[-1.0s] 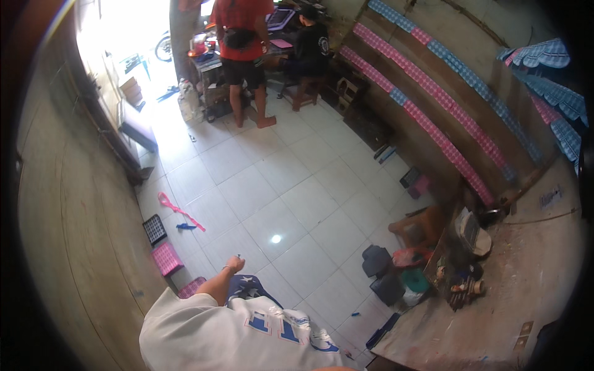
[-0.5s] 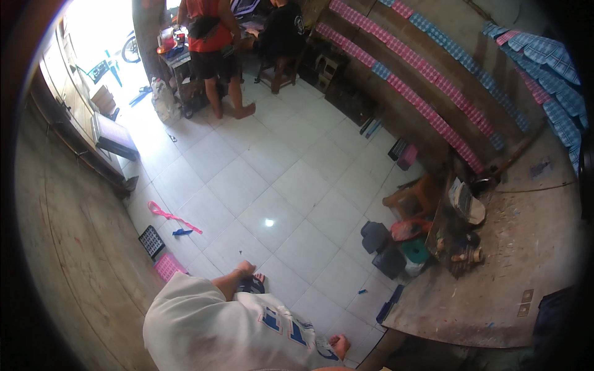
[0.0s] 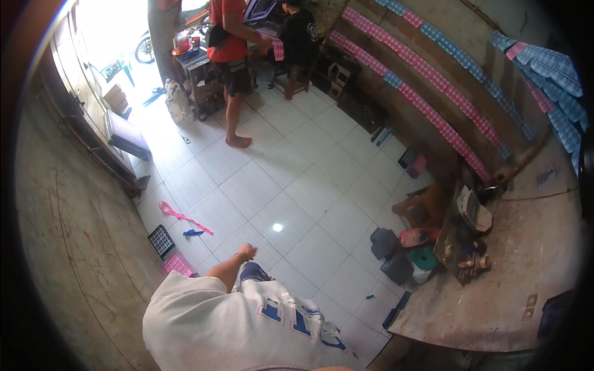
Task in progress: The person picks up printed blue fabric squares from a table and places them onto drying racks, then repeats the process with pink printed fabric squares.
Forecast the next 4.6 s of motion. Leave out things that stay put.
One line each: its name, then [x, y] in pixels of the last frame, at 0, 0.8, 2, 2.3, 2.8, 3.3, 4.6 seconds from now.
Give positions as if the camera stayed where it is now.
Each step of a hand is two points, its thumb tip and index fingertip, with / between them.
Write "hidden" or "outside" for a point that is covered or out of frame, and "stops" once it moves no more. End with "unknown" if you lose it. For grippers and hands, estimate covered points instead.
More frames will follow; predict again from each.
pink plaid fabric square: [278, 49] [278, 49] [263, 120] [275, 117] [285, 183] [339, 266] [447, 264]
left hand: [256, 250]/[254, 255] [256, 263]/[254, 267] [235, 104]/[235, 112] [257, 122]/[256, 125] [295, 153]/[296, 160] [364, 259]/[362, 259] [369, 203]/[369, 206]
right hand: [335, 318]/[332, 319] [325, 320]/[323, 322] [319, 230]/[318, 232] [298, 216]/[297, 219] [310, 256]/[307, 257] [373, 271]/[377, 268] [455, 266]/[454, 267]

